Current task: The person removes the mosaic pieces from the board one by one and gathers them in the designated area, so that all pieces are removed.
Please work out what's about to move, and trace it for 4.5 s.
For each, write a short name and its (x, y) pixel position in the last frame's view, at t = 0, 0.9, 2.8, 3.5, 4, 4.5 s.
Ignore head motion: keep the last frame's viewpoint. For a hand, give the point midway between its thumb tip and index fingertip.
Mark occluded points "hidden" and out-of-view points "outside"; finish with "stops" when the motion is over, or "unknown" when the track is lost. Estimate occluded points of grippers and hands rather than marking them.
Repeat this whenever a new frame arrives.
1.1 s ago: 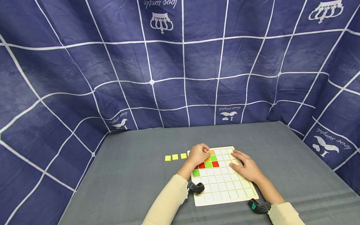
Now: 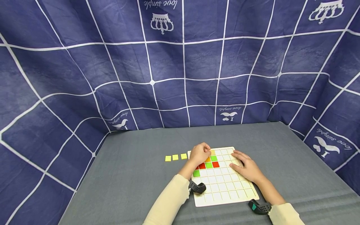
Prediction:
orange square mosaic tile: (212, 153) (210, 151) (197, 152) (192, 153) (188, 153) (183, 154)
left hand: (209, 152) (208, 151) (194, 152) (189, 153) (183, 153) (179, 153)

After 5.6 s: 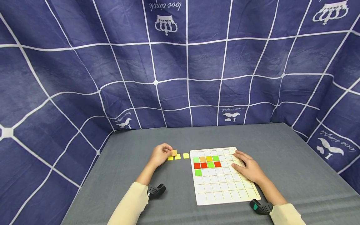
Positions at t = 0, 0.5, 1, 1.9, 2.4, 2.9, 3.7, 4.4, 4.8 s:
orange square mosaic tile: (174, 153) (170, 153) (167, 153) (163, 155) (162, 157) stops
left hand: (169, 153) (166, 153) (162, 154) (158, 155) (156, 157) (156, 158) (156, 155) (167, 155) (171, 154)

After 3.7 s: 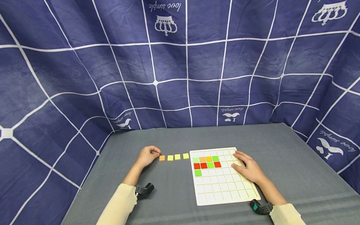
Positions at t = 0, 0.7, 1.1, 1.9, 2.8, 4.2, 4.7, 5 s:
left hand: (156, 156) (167, 155) (171, 155) (184, 155) (193, 161) (194, 159) (193, 159) (191, 159)

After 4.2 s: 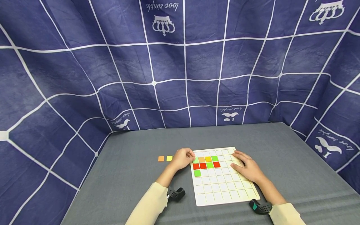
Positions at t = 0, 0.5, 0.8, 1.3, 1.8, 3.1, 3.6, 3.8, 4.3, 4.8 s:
light green square mosaic tile: (196, 160) (195, 160) (193, 160) (189, 161) (187, 163) stops
left hand: (193, 159) (192, 159) (190, 159) (186, 161) (184, 163) (182, 163) (184, 161) (185, 161) (188, 160) (193, 160)

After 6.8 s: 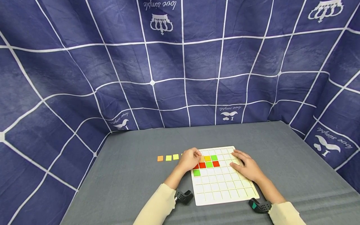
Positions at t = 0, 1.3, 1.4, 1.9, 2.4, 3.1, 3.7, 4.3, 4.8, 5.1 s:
light orange square mosaic tile: (201, 159) (194, 160) (193, 160) (189, 161) (185, 161) (179, 164) stops
left hand: (199, 159) (190, 160) (190, 160) (187, 160) (181, 161) (176, 163) stops

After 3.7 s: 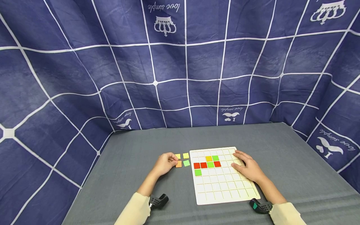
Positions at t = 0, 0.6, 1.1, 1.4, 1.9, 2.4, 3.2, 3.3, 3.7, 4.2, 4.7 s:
left hand: (175, 163) (175, 163) (175, 162) (175, 163) (179, 160) (183, 160) (190, 159) (191, 159) (194, 158) (199, 159) (203, 158)

